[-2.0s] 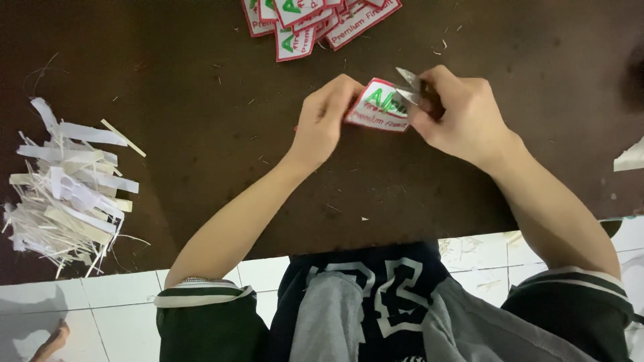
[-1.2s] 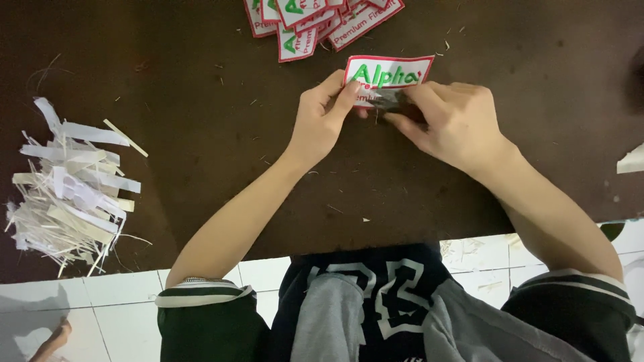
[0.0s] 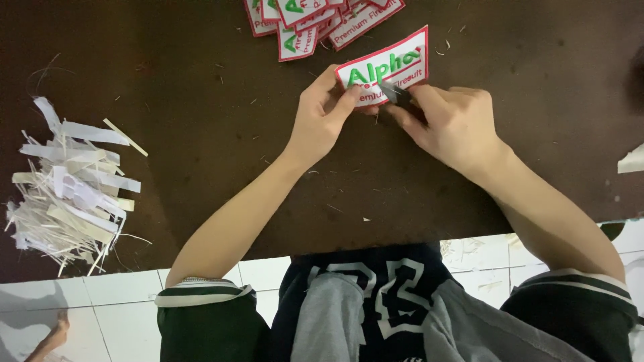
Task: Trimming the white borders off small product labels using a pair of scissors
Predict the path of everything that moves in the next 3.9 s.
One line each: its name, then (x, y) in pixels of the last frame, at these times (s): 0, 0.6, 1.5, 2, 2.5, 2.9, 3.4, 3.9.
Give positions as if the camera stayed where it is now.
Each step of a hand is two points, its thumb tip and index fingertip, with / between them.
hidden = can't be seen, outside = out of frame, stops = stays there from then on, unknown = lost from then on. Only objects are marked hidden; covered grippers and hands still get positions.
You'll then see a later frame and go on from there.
red-bordered white Alpha label: (385, 70) (388, 68) (388, 66) (390, 65) (387, 64) (387, 60) (396, 73) (402, 83)
thread snips with yellow handle: (406, 100) (402, 103) (403, 103) (406, 102) (406, 100) (400, 103) (399, 105) (392, 111)
left hand: (360, 88)/(371, 79) (363, 88)/(372, 77) (360, 85)/(362, 77) (360, 87)/(362, 79) (358, 84)/(358, 78) (358, 82)/(361, 77) (353, 82)/(356, 93) (362, 87)/(372, 89)
right hand: (391, 105)/(421, 104) (389, 105)/(419, 112) (395, 104)/(420, 109) (391, 107)/(426, 113) (396, 112)/(422, 109) (389, 112)/(422, 115) (388, 108)/(421, 114) (381, 113)/(411, 114)

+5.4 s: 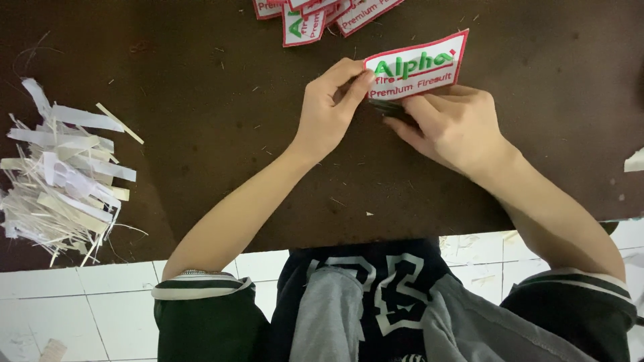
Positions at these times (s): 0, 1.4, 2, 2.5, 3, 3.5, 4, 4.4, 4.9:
red-bordered white Alpha label: (414, 70) (409, 76) (411, 83) (406, 88) (407, 87) (407, 93) (407, 92) stops
thread snips with yellow handle: (399, 111) (425, 81) (420, 86) (414, 89) (417, 90) (409, 98) (404, 101) (416, 90) (419, 87)
left hand: (370, 77)/(378, 80) (382, 91)/(395, 73) (376, 86)/(395, 67) (375, 87)/(397, 80) (372, 84)/(395, 79) (372, 88)/(396, 88) (373, 87)/(395, 93) (383, 101)/(400, 90) (382, 94)/(391, 86)
right hand: (392, 111)/(418, 114) (403, 84)/(432, 75) (403, 88)/(431, 86) (405, 95)/(429, 96) (403, 97)/(432, 93) (395, 98)/(426, 98) (388, 98)/(424, 103) (403, 93)/(429, 91) (407, 102)/(432, 91)

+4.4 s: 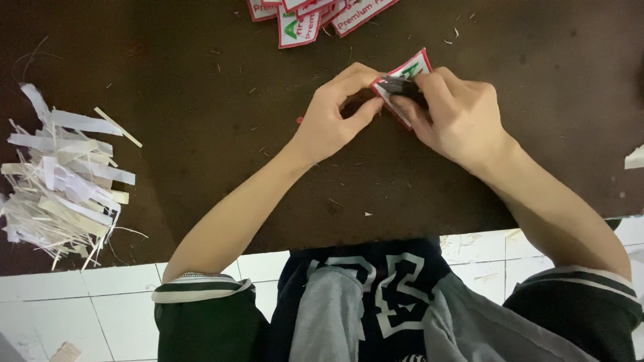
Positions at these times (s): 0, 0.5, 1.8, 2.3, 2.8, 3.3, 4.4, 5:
red-bordered white Alpha label: (404, 86) (404, 87) (405, 85) (403, 92) (393, 104) (376, 110) (393, 74) (392, 77)
thread snips with yellow handle: (413, 89) (415, 87) (413, 89) (435, 78) (428, 91) (418, 89) (443, 77) (415, 90)
left hand: (379, 101)/(395, 90) (378, 95)/(387, 86) (381, 94)/(384, 84) (363, 81)/(371, 95) (383, 96)/(384, 85) (366, 84)/(377, 93) (368, 84)/(366, 103) (367, 87)/(373, 99)
right hand: (400, 93)/(425, 91) (403, 102)/(429, 91) (403, 91)/(427, 94) (416, 80)/(444, 93) (405, 97)/(425, 98) (398, 104)/(420, 83) (417, 89)/(444, 69) (394, 95)/(426, 88)

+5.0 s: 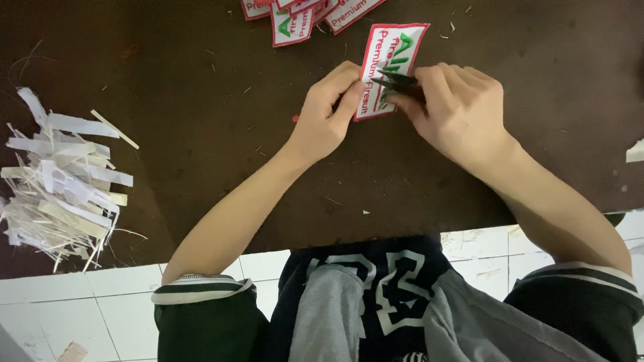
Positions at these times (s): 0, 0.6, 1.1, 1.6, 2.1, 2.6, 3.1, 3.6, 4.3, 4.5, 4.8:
red-bordered white Alpha label: (387, 72) (392, 77) (393, 77) (392, 75) (391, 79) (380, 67) (375, 59) (373, 72) (372, 75) (372, 75) (371, 81)
thread snips with yellow handle: (412, 85) (409, 86) (405, 90) (414, 81) (416, 84) (453, 73) (438, 72) (412, 72) (416, 76) (413, 79) (407, 75)
left hand: (362, 83)/(369, 96) (366, 85)/(371, 94) (364, 83)/(379, 85) (368, 88)/(381, 71) (366, 90)/(379, 80) (360, 80)/(368, 80) (357, 79)/(360, 79) (364, 81)/(371, 81) (363, 79)/(349, 98) (360, 76)/(342, 98) (360, 77)/(371, 77)
right hand: (390, 91)/(423, 83) (397, 95)/(427, 94) (393, 95)/(426, 95) (403, 93)/(429, 86) (403, 90)/(428, 90) (455, 65)/(425, 87) (408, 77)/(421, 70) (402, 87)/(418, 68) (394, 81)/(423, 73) (397, 79)/(425, 79) (392, 97)/(412, 73)

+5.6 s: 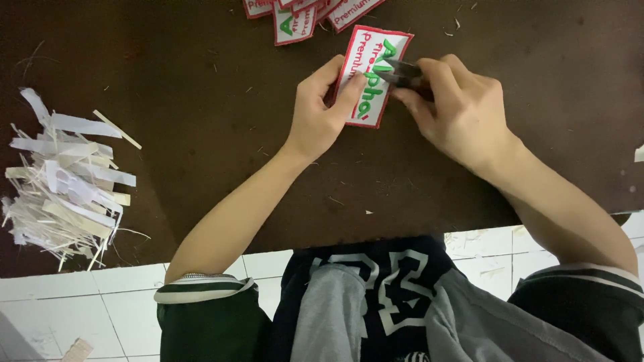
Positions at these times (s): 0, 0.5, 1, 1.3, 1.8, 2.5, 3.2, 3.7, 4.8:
red-bordered white Alpha label: (371, 77) (377, 90) (373, 83) (373, 84) (376, 89) (376, 87) (379, 91) (381, 95) (375, 92)
thread snips with yellow handle: (416, 77) (409, 78) (412, 77) (414, 82) (410, 83) (408, 85) (407, 88) (426, 108) (412, 85)
left hand: (362, 78)/(362, 90) (367, 86)/(375, 89) (364, 80)/(362, 93) (366, 83)/(355, 99) (367, 85)/(365, 95) (367, 86)/(363, 95) (372, 90)/(377, 89) (376, 93)/(379, 86) (371, 90)/(367, 100)
right hand: (396, 89)/(420, 72) (399, 97)/(414, 78) (398, 89)/(418, 75) (397, 92)/(421, 76) (401, 91)/(416, 83) (399, 93)/(417, 85) (395, 99)/(418, 85) (395, 112)/(421, 84) (394, 95)/(421, 84)

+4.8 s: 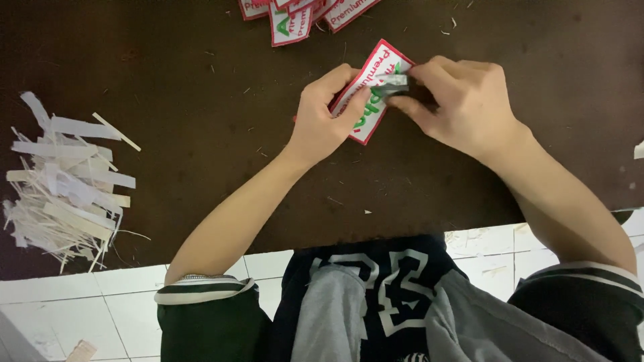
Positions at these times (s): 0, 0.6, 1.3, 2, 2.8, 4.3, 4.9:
red-bordered white Alpha label: (372, 92) (375, 83) (368, 68) (369, 74) (375, 72) (368, 57) (348, 56)
thread snips with yellow handle: (410, 84) (423, 83) (417, 77) (407, 83) (406, 85) stops
left hand: (368, 89)/(364, 99) (365, 85)/(365, 87) (365, 85)/(372, 68) (363, 83)/(370, 80) (367, 88)/(375, 78) (353, 75)/(361, 70) (363, 92)/(363, 82)
right hand: (392, 94)/(418, 82) (394, 100)/(418, 77) (393, 89)/(424, 70) (387, 94)/(420, 76) (393, 94)/(416, 82) (391, 98)/(417, 82) (394, 100)/(410, 77)

